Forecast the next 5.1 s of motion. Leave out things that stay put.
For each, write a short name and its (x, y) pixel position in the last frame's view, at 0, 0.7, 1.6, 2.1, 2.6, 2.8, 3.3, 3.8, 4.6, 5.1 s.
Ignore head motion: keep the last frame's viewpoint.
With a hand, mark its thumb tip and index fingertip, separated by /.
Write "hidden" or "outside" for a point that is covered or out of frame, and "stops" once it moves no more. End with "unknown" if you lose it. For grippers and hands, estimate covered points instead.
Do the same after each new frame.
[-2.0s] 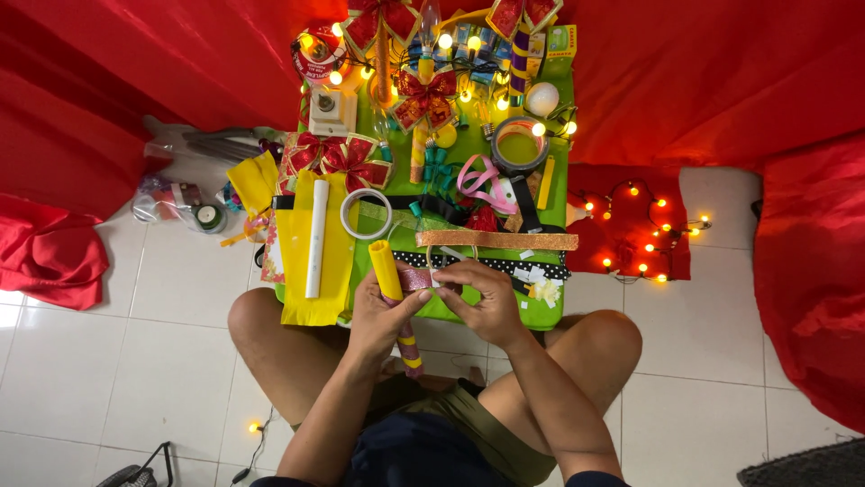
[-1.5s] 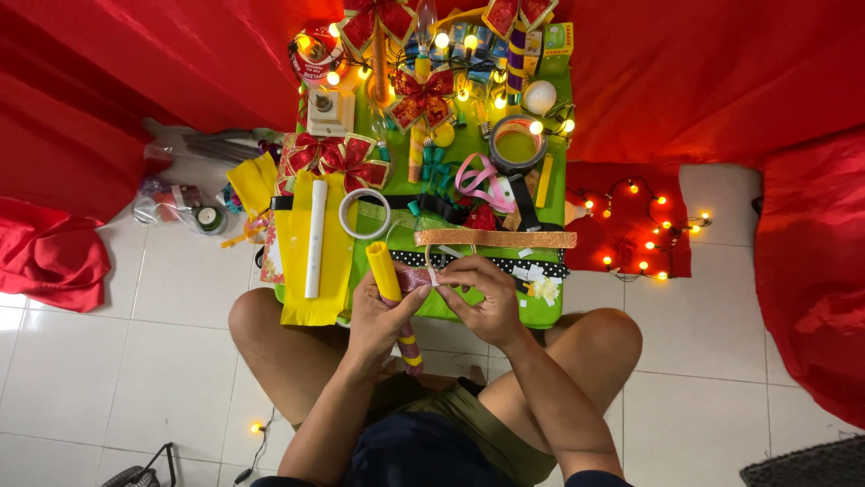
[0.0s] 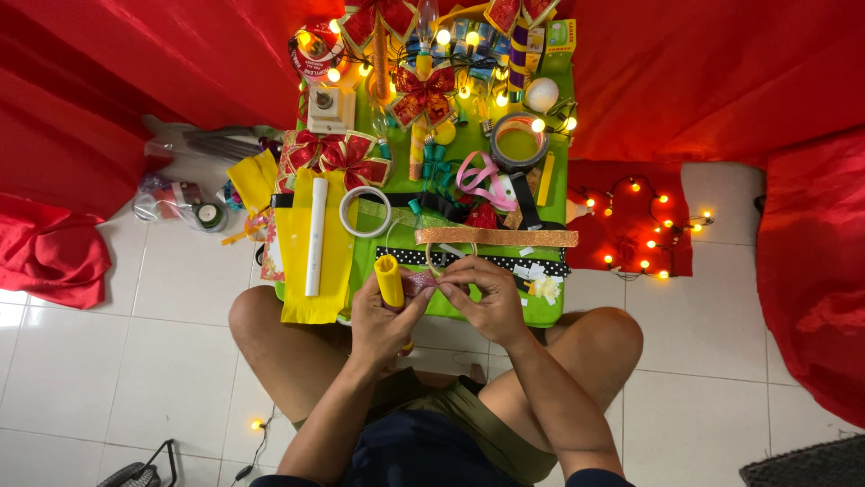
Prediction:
left hand: (434, 294)/(417, 280) (434, 292)/(417, 279) (427, 297)/(411, 284) (435, 296)/(418, 282) (420, 268)/(405, 261) (397, 255)/(383, 253) (360, 264)/(366, 244) (366, 278)/(366, 254) (368, 307)/(383, 269) (375, 302)/(389, 267)
right hand: (445, 283)/(436, 282) (444, 283)/(440, 282) (536, 244)/(539, 240) (548, 248)/(545, 237) (426, 352)/(419, 305) (418, 331)/(413, 311) (434, 319)/(424, 306) (437, 305)/(423, 301) (453, 306)/(439, 321) (458, 313)/(447, 313)

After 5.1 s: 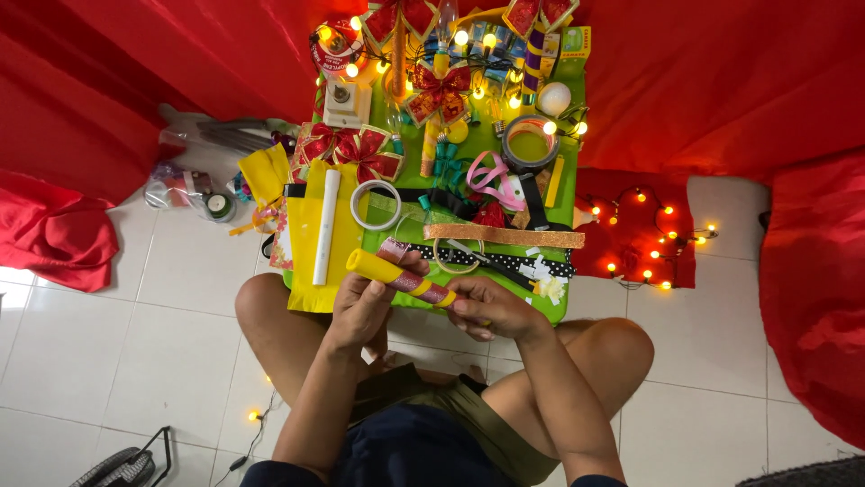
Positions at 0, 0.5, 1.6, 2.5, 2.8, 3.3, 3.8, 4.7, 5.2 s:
yellow tube wrapped with pink ribbon: (414, 285) (418, 280) (426, 296) (429, 311) (429, 309) (430, 311) (428, 317) (419, 340) (429, 256)
left hand: (378, 285)/(393, 252) (376, 276)/(393, 246) (376, 297)/(401, 268) (386, 327)/(411, 296) (391, 325)/(414, 289) (389, 328)/(412, 297) (384, 340)/(408, 314) (371, 374)/(393, 357) (393, 264)/(384, 217)
right hand: (459, 303)/(448, 302) (461, 296)/(444, 291) (471, 299)/(453, 308) (477, 313)/(459, 319) (478, 313)/(459, 319) (478, 312)/(458, 319) (476, 319)/(458, 321) (472, 337)/(454, 334) (473, 283)/(459, 271)

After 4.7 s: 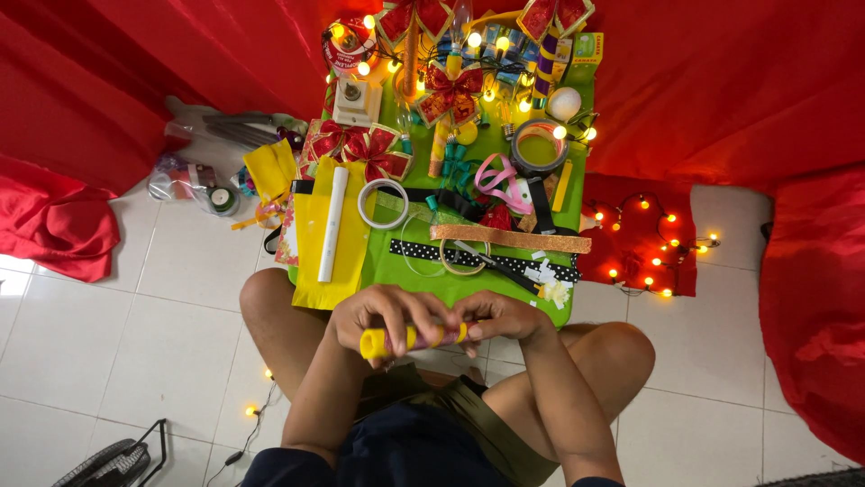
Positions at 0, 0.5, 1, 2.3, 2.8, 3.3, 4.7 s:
yellow tube wrapped with pink ribbon: (422, 337) (433, 254) (427, 264) (493, 268) (480, 283) (470, 264) (434, 344)
left hand: (375, 370)/(398, 353) (399, 261)/(390, 213) (401, 254)/(381, 232) (441, 318)/(434, 288) (457, 331)/(464, 304) (457, 316)/(453, 285) (416, 375)/(423, 349)
right hand: (473, 336)/(456, 333) (476, 282)/(462, 270) (468, 285)/(455, 277) (526, 256)/(520, 239) (501, 265)/(484, 249) (471, 262)/(471, 222) (441, 329)/(443, 308)

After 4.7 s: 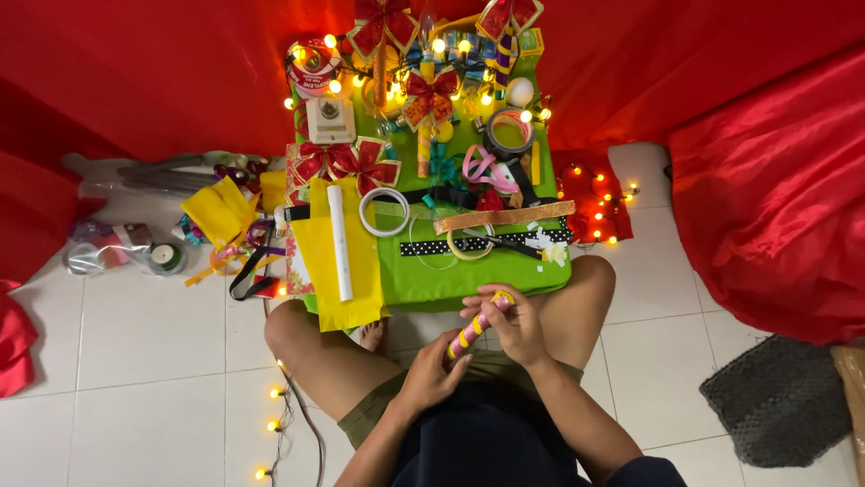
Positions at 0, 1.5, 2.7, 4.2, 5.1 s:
yellow tube wrapped with pink ribbon: (478, 326) (425, 306) (459, 330) (461, 326) (467, 321)
small green bulb socket: (428, 200) (433, 196) (513, 287) (502, 296) (498, 289)
left hand: (467, 361)/(465, 336) (435, 343)/(436, 329) (451, 354)/(455, 339) (452, 356)/(457, 345) (457, 350)/(461, 339)
right hand: (486, 308)/(480, 291) (433, 198)/(434, 191) (517, 301)/(521, 279) (500, 305)/(501, 290) (490, 307)/(494, 280)

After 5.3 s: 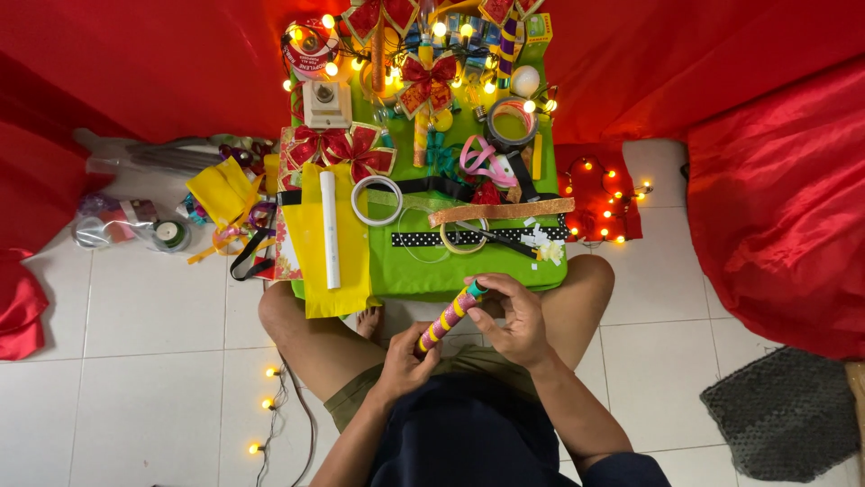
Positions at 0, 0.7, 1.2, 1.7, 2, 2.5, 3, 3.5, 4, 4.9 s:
yellow tube wrapped with pink ribbon: (447, 319) (448, 322) (441, 335) (442, 334) (449, 333) (449, 331) (449, 331) (445, 331) (431, 332) (434, 333)
small green bulb socket: (477, 289) (478, 293) (462, 312) (457, 318) (456, 318) (459, 315) (456, 319) (455, 317) (449, 315) (412, 277)
left hand: (438, 349)/(442, 335) (448, 349)/(433, 304) (451, 334)/(454, 316) (449, 335)/(449, 324) (448, 333)/(450, 329) (448, 332)/(453, 322) (450, 332)/(451, 322) (451, 329)/(448, 317) (449, 328)/(442, 308) (422, 301)/(404, 274)
right hand: (470, 310)/(476, 279) (470, 322)/(479, 288) (450, 332)/(456, 301) (457, 332)/(454, 310) (458, 327)/(455, 312) (459, 324)/(460, 309) (454, 328)/(459, 317) (453, 326)/(451, 301) (447, 329)/(450, 298) (435, 341)/(425, 308)

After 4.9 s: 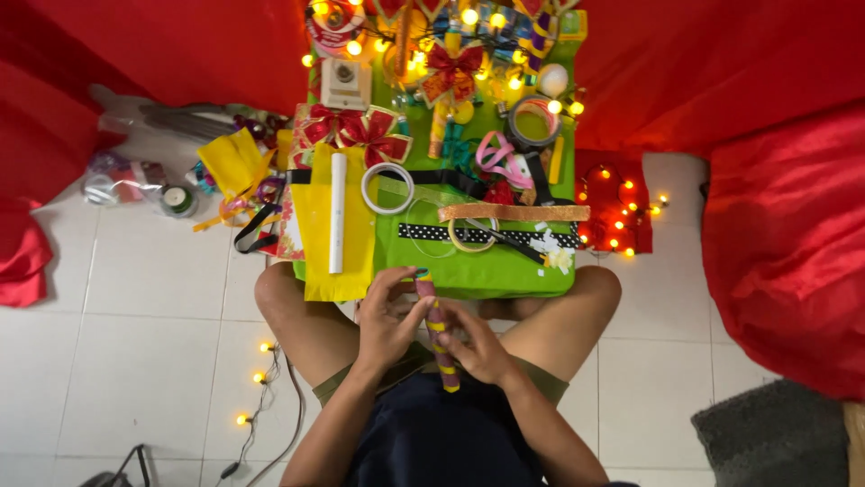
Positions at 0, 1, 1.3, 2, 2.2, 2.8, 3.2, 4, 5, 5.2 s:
yellow tube wrapped with pink ribbon: (438, 331) (454, 274) (420, 248) (420, 240) (421, 242) (424, 240) (418, 236) (402, 239) (390, 252) (386, 252)
small green bulb socket: (422, 273) (431, 211) (374, 202) (377, 189) (380, 193) (378, 192) (374, 190) (373, 194) (366, 196) (362, 193)
clear candle bulb with green base: (401, 110) (401, 110) (401, 110) (401, 110) (401, 110) (401, 110) (401, 110) (395, 99) (429, 189) (419, 263)
left hand: (429, 298)/(414, 269) (432, 254)/(425, 222) (418, 246)/(411, 225) (410, 236)/(404, 218) (416, 239)/(409, 219) (416, 238)/(412, 215) (413, 234)/(409, 213) (403, 239)/(399, 217) (383, 244)/(392, 226) (386, 242)/(391, 225)
right hand: (437, 340)/(431, 305) (464, 293)/(446, 285) (464, 267)/(449, 250) (451, 276)/(443, 258) (461, 266)/(444, 264) (461, 262)/(447, 258) (457, 279)/(463, 256) (400, 125)/(408, 109) (430, 218)/(438, 198) (434, 283)/(430, 267)

